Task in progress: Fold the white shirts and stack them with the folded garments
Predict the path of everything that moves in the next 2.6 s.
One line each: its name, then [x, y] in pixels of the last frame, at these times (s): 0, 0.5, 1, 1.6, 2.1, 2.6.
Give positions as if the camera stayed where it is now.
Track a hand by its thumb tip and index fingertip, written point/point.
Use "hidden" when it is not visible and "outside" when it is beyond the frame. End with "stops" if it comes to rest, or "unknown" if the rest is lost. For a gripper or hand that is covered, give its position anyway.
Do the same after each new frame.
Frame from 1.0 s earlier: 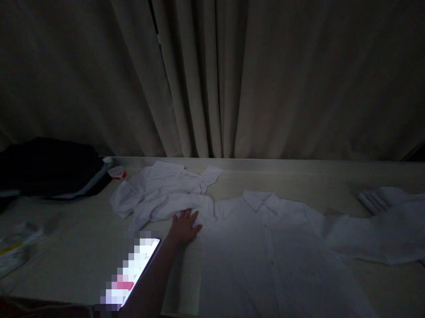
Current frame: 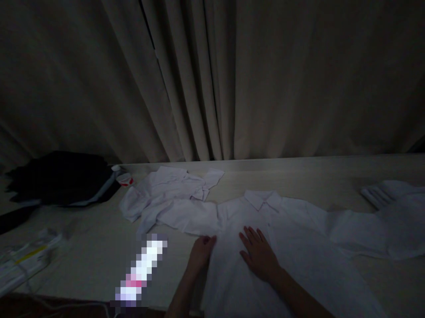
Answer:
left hand: [214, 235]/[212, 245] [209, 233]/[205, 240] [209, 227]/[204, 231] [213, 235]/[206, 244] [187, 223]/[185, 226] [147, 212]/[149, 215]

